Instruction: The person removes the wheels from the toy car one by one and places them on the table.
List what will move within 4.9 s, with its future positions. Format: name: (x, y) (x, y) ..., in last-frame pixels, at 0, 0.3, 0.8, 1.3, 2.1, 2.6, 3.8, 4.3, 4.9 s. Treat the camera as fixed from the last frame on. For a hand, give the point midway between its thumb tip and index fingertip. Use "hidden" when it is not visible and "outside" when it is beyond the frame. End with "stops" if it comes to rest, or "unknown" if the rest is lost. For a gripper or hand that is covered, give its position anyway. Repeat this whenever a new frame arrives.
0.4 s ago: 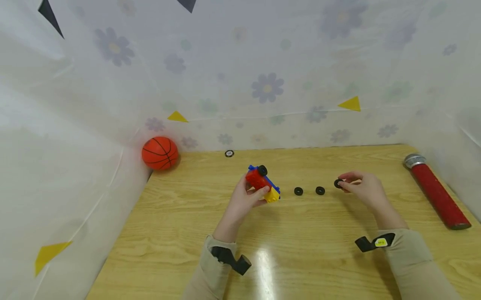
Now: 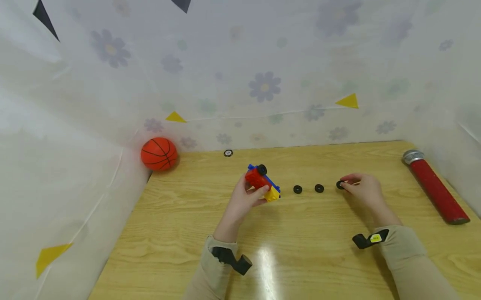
red, yellow and blue toy brick car: (264, 182) (263, 182) (263, 182) (262, 182) (263, 184) (269, 186) (279, 196) (280, 196) (274, 191)
small black toy wheel: (262, 170) (261, 169) (262, 170) (261, 169) (265, 171) (272, 174) (287, 184) (288, 185) (297, 178)
left hand: (266, 177) (266, 178) (266, 177) (265, 177) (265, 176) (271, 179) (283, 188) (285, 189) (276, 184)
right hand: (343, 182) (343, 182) (343, 184) (347, 180) (331, 162) (316, 167) (287, 185) (289, 187) (299, 181)

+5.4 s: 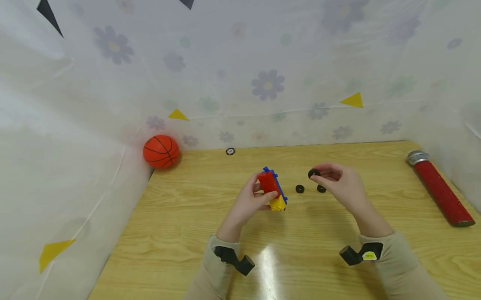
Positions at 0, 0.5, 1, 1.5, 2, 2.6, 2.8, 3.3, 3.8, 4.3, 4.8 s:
small black toy wheel: (313, 173) (337, 170) (353, 174) (360, 179) (361, 184) stops
left hand: (275, 181) (272, 181) (271, 180) (270, 181) (270, 180) (270, 180) (270, 179) (273, 181) (274, 181) (285, 190) (279, 190)
right hand: (314, 174) (340, 168) (355, 171) (363, 178) (365, 183) (366, 183) (367, 177) (341, 170) (312, 174) (289, 179) (290, 184)

